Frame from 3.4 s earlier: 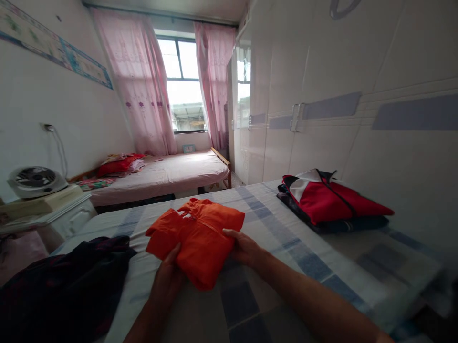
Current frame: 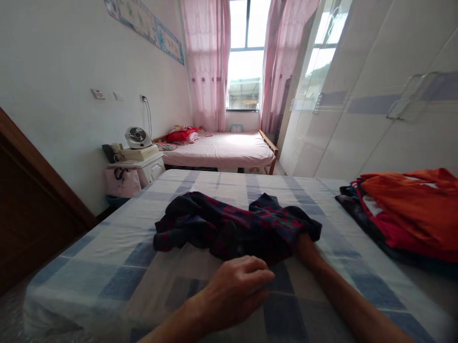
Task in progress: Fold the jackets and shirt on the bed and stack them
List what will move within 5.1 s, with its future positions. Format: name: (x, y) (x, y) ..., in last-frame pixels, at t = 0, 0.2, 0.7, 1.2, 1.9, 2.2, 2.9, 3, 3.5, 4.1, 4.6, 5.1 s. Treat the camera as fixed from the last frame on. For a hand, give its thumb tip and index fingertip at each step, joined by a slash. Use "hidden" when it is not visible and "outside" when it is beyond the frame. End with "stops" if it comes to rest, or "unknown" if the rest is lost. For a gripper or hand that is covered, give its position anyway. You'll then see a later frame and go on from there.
dark navy shirt with red and green pattern: (236, 227) (237, 227) (235, 230) (240, 224) (243, 223) (229, 239) (236, 253) (235, 251) (239, 246) (237, 247) stops
left hand: (265, 291)/(281, 276) (216, 246)/(221, 229) (208, 226)/(211, 218) (166, 181)/(173, 184) (184, 231)/(187, 220) (155, 238)/(163, 228) (182, 226)/(178, 227) (178, 217)/(176, 219) (171, 208)/(164, 210) (164, 243)/(171, 245) (179, 210)/(176, 214) (171, 213)/(173, 215)
right hand: (282, 229)/(280, 226) (290, 222)/(285, 219) (295, 215)/(294, 215) (378, 195)/(376, 190) (320, 241)/(316, 228) (358, 252)/(343, 239) (283, 202)/(285, 203) (280, 200)/(280, 199) (299, 198)/(298, 204) (324, 216)/(321, 221) (323, 219)/(322, 226) (322, 220)/(321, 225)

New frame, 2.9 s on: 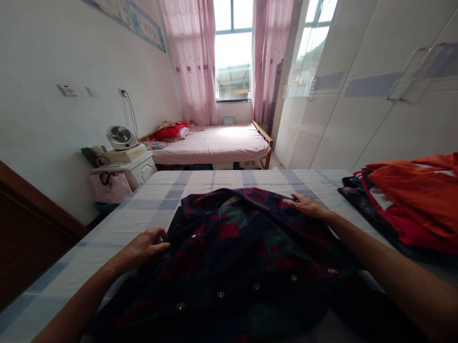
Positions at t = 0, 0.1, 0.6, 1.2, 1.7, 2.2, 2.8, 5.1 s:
dark navy shirt with red and green pattern: (236, 262) (235, 260) (240, 253) (240, 261) (237, 259) (237, 260) (235, 258) (231, 152)
left hand: (171, 241)/(168, 242) (166, 232)/(165, 233) (159, 219)/(151, 221) (148, 270)/(158, 270) (166, 224)/(164, 226) (157, 229)/(161, 228) (149, 227)/(150, 221) (126, 120)/(141, 122)
right hand: (284, 202)/(286, 202) (281, 199)/(281, 198) (301, 196)/(300, 201) (331, 215)/(328, 220) (329, 218)/(328, 224) (328, 219)/(327, 224) (315, 218)/(312, 217) (352, 125)/(347, 123)

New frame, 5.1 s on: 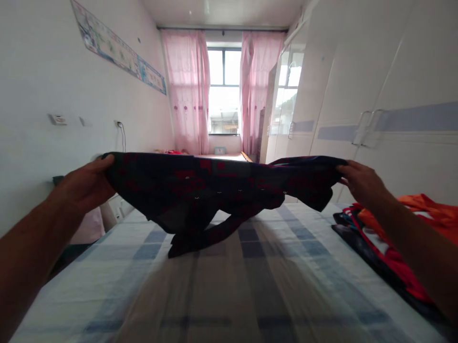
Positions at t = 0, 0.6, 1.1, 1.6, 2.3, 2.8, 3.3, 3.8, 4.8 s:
dark navy shirt with red and green pattern: (225, 188) (228, 259) (231, 286) (232, 319) (236, 334) (242, 322) (243, 304) (244, 305) (234, 303)
left hand: (116, 156)/(133, 157) (125, 287)/(132, 282) outside outside outside (177, 275)/(182, 256) (191, 228)/(189, 224) (205, 245)/(209, 230) outside
right hand: (337, 166)/(332, 164) (324, 266)/(323, 268) (376, 323)/(359, 309) outside (365, 310)/(348, 289) (329, 244)/(329, 242) (283, 217)/(285, 217) (280, 226)/(278, 216) outside

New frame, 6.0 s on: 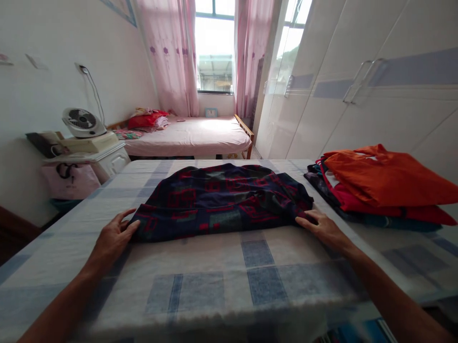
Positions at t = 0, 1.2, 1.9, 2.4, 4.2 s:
dark navy shirt with red and green pattern: (222, 202) (220, 222) stops
left hand: (142, 219)/(137, 209) (149, 218)/(147, 216) (185, 253)/(194, 236) (170, 240)/(173, 234) (136, 249)/(133, 235)
right hand: (298, 215)/(298, 216) (273, 204)/(270, 206) (271, 170)/(268, 172) (269, 140)/(265, 139) (329, 236)/(326, 232)

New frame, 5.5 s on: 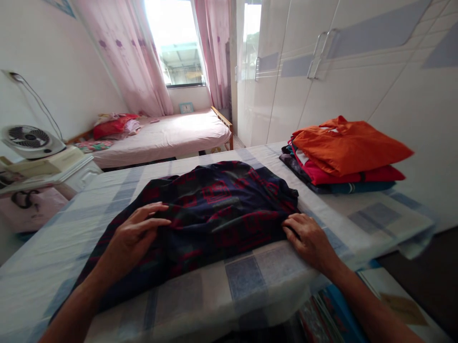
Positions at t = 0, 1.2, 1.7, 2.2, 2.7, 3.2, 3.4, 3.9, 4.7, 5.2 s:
dark navy shirt with red and green pattern: (208, 215) (199, 221) (199, 221) (200, 219) (201, 219) (203, 220) (203, 220) (207, 223) (198, 219) (196, 231)
left hand: (161, 227)/(173, 223) (130, 238)/(134, 218) (119, 246)/(125, 233) (134, 261)/(145, 246) (179, 254)/(182, 234) (180, 255)/(184, 235) (161, 256)/(166, 239) (143, 188)/(148, 185) (140, 177)/(145, 176) (122, 226)/(130, 228)
right hand: (285, 228)/(282, 228) (278, 216)/(272, 214) (283, 219)/(280, 219) (280, 218)/(275, 213) (247, 202)/(248, 205) (273, 226)/(270, 226) (260, 231)/(257, 230) (246, 159)/(245, 158) (225, 154)/(223, 154) (253, 190)/(240, 188)

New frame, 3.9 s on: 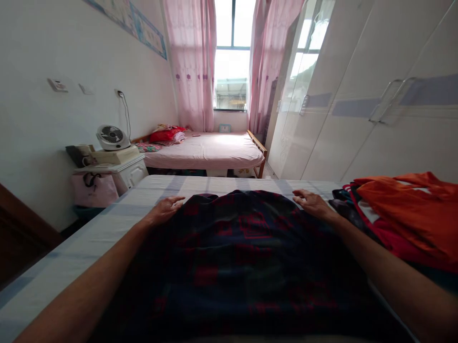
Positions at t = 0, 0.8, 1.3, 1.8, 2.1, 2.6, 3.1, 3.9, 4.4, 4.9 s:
dark navy shirt with red and green pattern: (240, 262) (230, 252) (233, 273) (237, 269) stops
left hand: (187, 203)/(189, 199) (187, 191)/(191, 191) (164, 242)/(170, 244) (193, 222)/(188, 212) (176, 218)/(178, 218) (176, 227)/(174, 229) (163, 212)/(165, 218) (152, 215)/(155, 205) (143, 222)/(143, 220) (163, 217)/(162, 210)
right hand: (294, 197)/(290, 194) (268, 185)/(265, 183) (302, 239)/(285, 231) (238, 219)/(237, 214) (276, 222)/(265, 218) (294, 215)/(297, 205) (313, 211)/(310, 206) (322, 214)/(320, 208) (332, 215)/(332, 210) (316, 214)/(313, 209)

